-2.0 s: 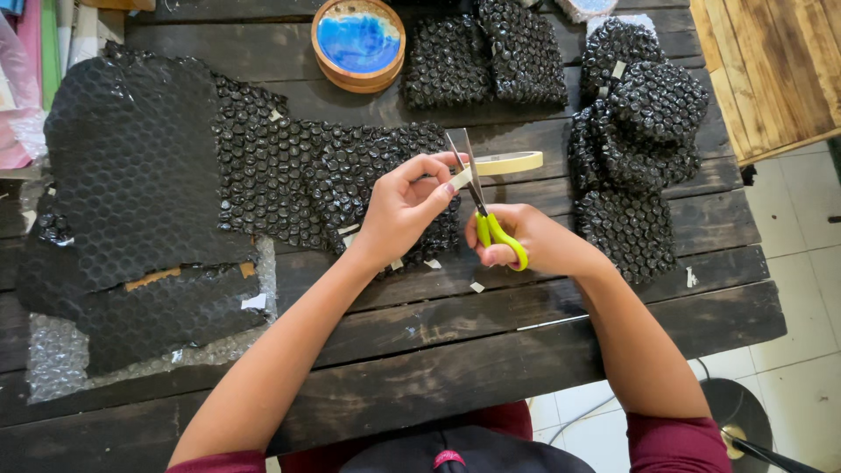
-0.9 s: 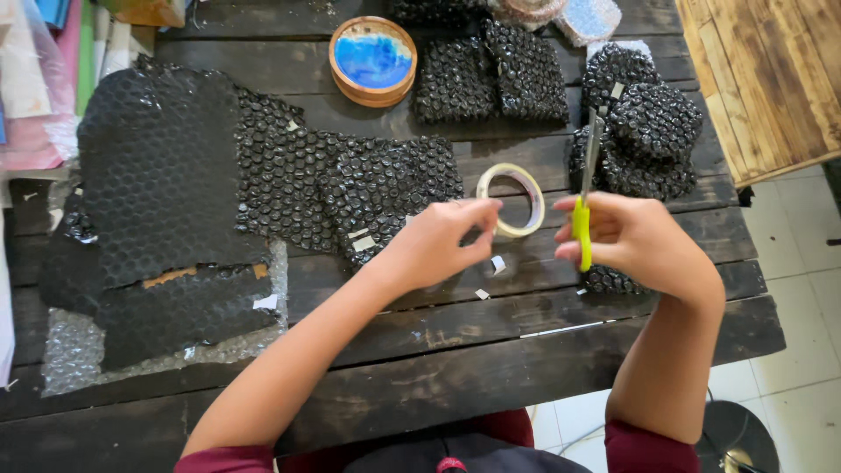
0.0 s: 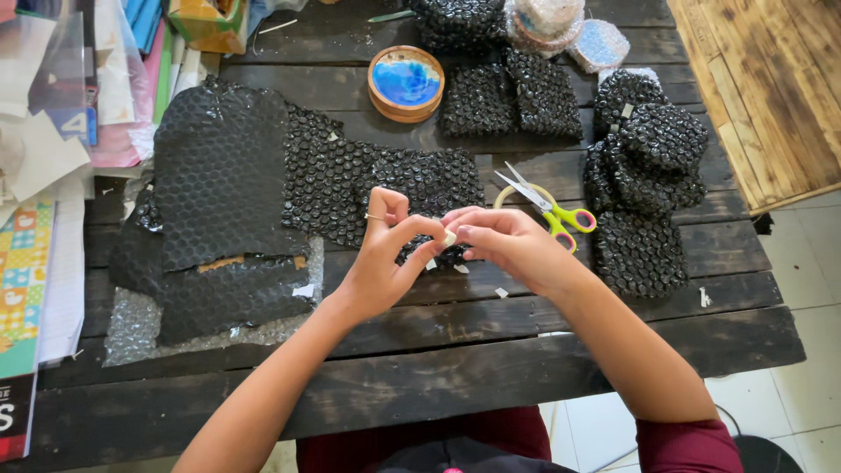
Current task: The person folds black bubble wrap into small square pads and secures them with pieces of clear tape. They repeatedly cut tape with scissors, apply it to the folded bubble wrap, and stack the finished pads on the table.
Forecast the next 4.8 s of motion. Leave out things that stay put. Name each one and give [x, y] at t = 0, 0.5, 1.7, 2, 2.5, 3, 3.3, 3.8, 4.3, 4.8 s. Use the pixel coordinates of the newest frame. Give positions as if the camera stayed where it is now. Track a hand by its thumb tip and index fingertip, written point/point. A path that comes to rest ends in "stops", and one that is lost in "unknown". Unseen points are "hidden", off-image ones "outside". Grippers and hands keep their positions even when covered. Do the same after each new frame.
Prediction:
folded black bubble wrap pad: [423, 200] [423, 200] [418, 220] [423, 224] [424, 224] [420, 226] [419, 230] [428, 220] [423, 240] [432, 254]
small piece of tape: [449, 238] [446, 223] [408, 176] [428, 154] [433, 157] [413, 183] [418, 186] [470, 255] [455, 278] [452, 276]
left hand: [440, 241]/[441, 236] [430, 231]/[430, 223] [398, 209]/[391, 189] [411, 224]/[393, 194] [408, 219]/[398, 191] [386, 204]/[345, 204] [402, 225]/[362, 212] [415, 229]/[371, 200] [418, 248]/[398, 208] [435, 257]/[416, 224]
right hand: [461, 233]/[446, 238] [451, 235]/[451, 225] [413, 183]/[417, 181] [434, 163]/[438, 163] [437, 166]/[440, 163] [424, 193]/[423, 192] [423, 195]/[425, 195] [465, 267]/[474, 261] [451, 280]/[459, 284] [453, 278]/[452, 281]

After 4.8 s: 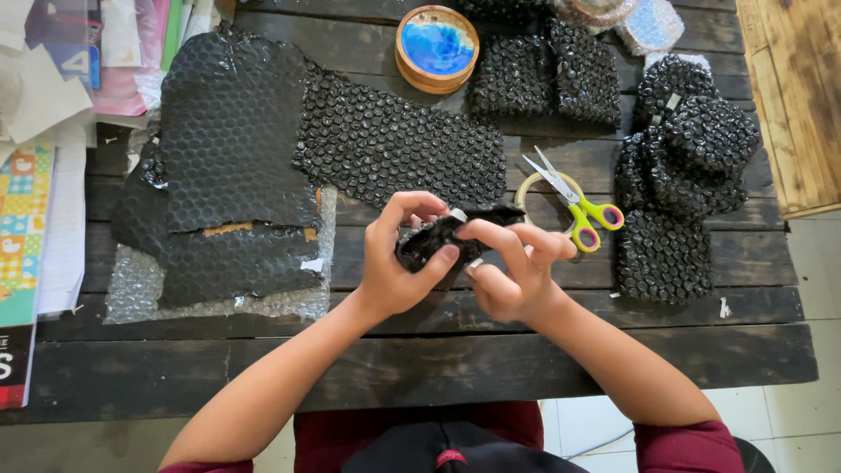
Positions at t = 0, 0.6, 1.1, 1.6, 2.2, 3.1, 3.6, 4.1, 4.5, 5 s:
folded black bubble wrap pad: [453, 240] [446, 231] [444, 229] [441, 226] [441, 225] [433, 224] [435, 225] [435, 224] [449, 247] [456, 244]
small piece of tape: [474, 267] [483, 241] [501, 216] [495, 238] [459, 195] [450, 210] [449, 217] [453, 212] [466, 218] [464, 205]
left hand: [459, 245]/[441, 207] [454, 219]/[450, 212] [459, 223]/[447, 206] [452, 217]/[442, 208] [446, 212]/[442, 209] [447, 226]/[433, 204] [447, 232]/[435, 211] [449, 230]/[436, 209] [459, 237]/[435, 187] [429, 199]/[429, 181]
right hand: [475, 269]/[473, 271] [479, 252]/[482, 249] [499, 230]/[501, 231] [487, 248]/[499, 258] [467, 198]/[471, 198] [477, 214]/[450, 208] [446, 210]/[449, 204] [444, 216]/[476, 174] [460, 233]/[478, 186] [488, 204]/[488, 196]

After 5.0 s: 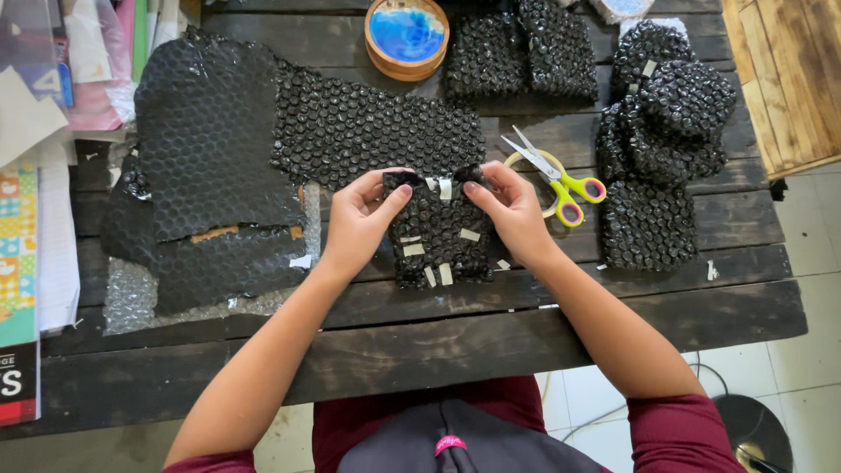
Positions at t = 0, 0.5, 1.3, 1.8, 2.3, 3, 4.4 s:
green-handled scissors: [555, 175] [555, 175] [555, 175] [556, 173] [566, 147] [504, 174] [474, 132]
roll of cream tape: [534, 183] [534, 183] [534, 183] [534, 183] [534, 183] [464, 209] [421, 162]
folded black bubble wrap pad: [440, 229] [438, 232] [438, 225] [432, 215] [429, 217] [420, 218] [420, 218]
small piece of tape: [445, 189] [445, 191] [440, 184] [427, 172] [423, 172] stops
left hand: [409, 186]/[407, 168] [408, 185]/[404, 163] [405, 194]/[400, 160] [394, 181]/[382, 149] [423, 205]/[433, 174] [422, 203]/[433, 184] [366, 161]/[376, 156]
right hand: [470, 187]/[469, 178] [474, 184]/[469, 171] [509, 157]/[508, 140] [572, 210]/[582, 171] [543, 173]/[581, 138] [484, 198]/[510, 164] [448, 146]/[480, 120]

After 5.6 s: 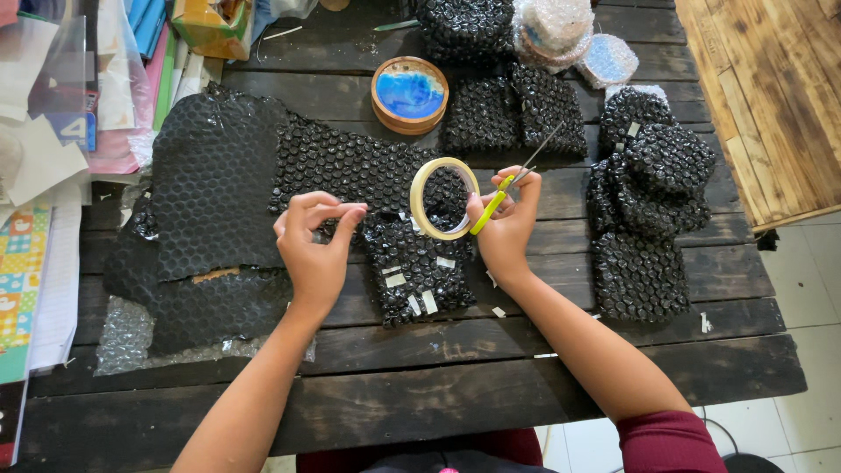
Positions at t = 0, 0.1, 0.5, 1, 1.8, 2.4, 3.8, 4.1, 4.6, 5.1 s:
green-handled scissors: [513, 180] [512, 180] [512, 179] [500, 195] [503, 191] [503, 174] [407, 251] [411, 248] [410, 243] [406, 240]
roll of cream tape: [444, 198] [443, 200] [442, 200] [430, 212] [432, 211] [439, 214] [411, 186] [415, 187] [427, 193] [423, 192]
left hand: [365, 205]/[340, 209] [357, 201]/[344, 206] [359, 207]/[317, 160] [420, 252]/[389, 234] [405, 239]/[398, 244] [408, 248]/[402, 249] [358, 211]/[365, 211] [368, 214]/[369, 216] [380, 223]/[385, 225] [375, 220]/[378, 221]
right hand: [471, 195]/[504, 177] [470, 195]/[503, 177] [468, 196]/[502, 177] [461, 209]/[495, 185] [462, 206]/[495, 185] [460, 201]/[489, 172] [411, 298]/[425, 287] [417, 295]/[427, 286] [414, 291]/[424, 282] [408, 288]/[422, 278]

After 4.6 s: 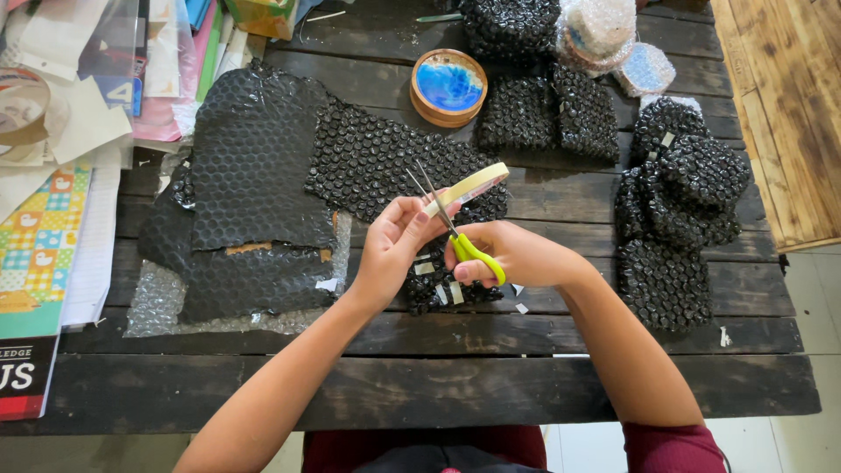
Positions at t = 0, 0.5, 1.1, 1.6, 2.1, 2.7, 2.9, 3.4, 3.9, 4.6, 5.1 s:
green-handled scissors: [453, 231] [449, 228] [537, 201] [540, 206] [554, 212] stops
roll of cream tape: [473, 184] [469, 183] [397, 146] [374, 165] [366, 169] stops
folded black bubble wrap pad: [444, 267] [444, 267] [444, 267] [444, 267] [444, 267] [444, 267] [444, 267] [448, 256] [446, 245] [452, 256] [453, 257]
small piece of tape: hidden [425, 207] [378, 174] [357, 184] [431, 216] [447, 230] [466, 202] [465, 209] [473, 227] [474, 229] [478, 218]
left hand: [423, 210]/[427, 213] [418, 206]/[419, 208] [381, 176]/[374, 180] [367, 185]/[364, 184] [433, 218]/[421, 216] [447, 238]/[440, 228] [404, 216]/[396, 207] [427, 231]/[399, 227] [423, 217]/[415, 195] [440, 230]/[444, 220] [453, 232]/[450, 214]
right hand: [451, 279]/[458, 272] [444, 276]/[456, 268] [526, 263]/[539, 225] [546, 222]/[564, 201] [457, 225]/[439, 198] [449, 237]/[452, 234] [468, 205]/[469, 201] [472, 211]/[473, 218] [474, 239]/[481, 238] [478, 234]/[480, 239] [481, 224]/[485, 227]

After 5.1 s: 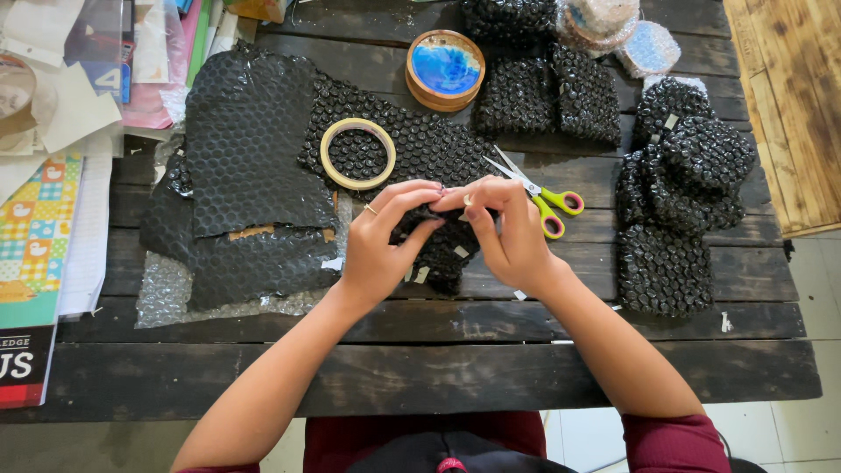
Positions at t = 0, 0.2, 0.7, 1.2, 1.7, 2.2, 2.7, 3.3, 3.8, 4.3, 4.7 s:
folded black bubble wrap pad: [444, 240] [448, 238] [449, 239] [444, 239] [442, 238] [438, 235] [439, 232] [441, 215] [462, 207] stops
small piece of tape: hidden [465, 211] [468, 209] [471, 207] [469, 202] [467, 197] [466, 193] [432, 163] [444, 165] stops
small piece of tape: [468, 200] [473, 188] [442, 208] [440, 203] [438, 198] [437, 194] [423, 186] [408, 177] [430, 184] stops
left hand: [444, 216]/[440, 196] [440, 214]/[440, 210] [444, 216]/[438, 222] [438, 216]/[432, 223] [435, 212]/[428, 214] [429, 216]/[423, 204] [430, 218]/[426, 208] [408, 197]/[389, 189] [435, 207]/[425, 179] [377, 202]/[368, 178] [364, 197]/[366, 184]
right hand: [471, 206]/[476, 210] [476, 190]/[485, 191] [454, 203]/[451, 204] [451, 206]/[447, 206] [453, 201]/[440, 202] [465, 229]/[439, 198] [452, 226]/[432, 195] [481, 256]/[492, 208] [509, 219]/[509, 190] [528, 211]/[522, 190] [557, 227]/[558, 193]

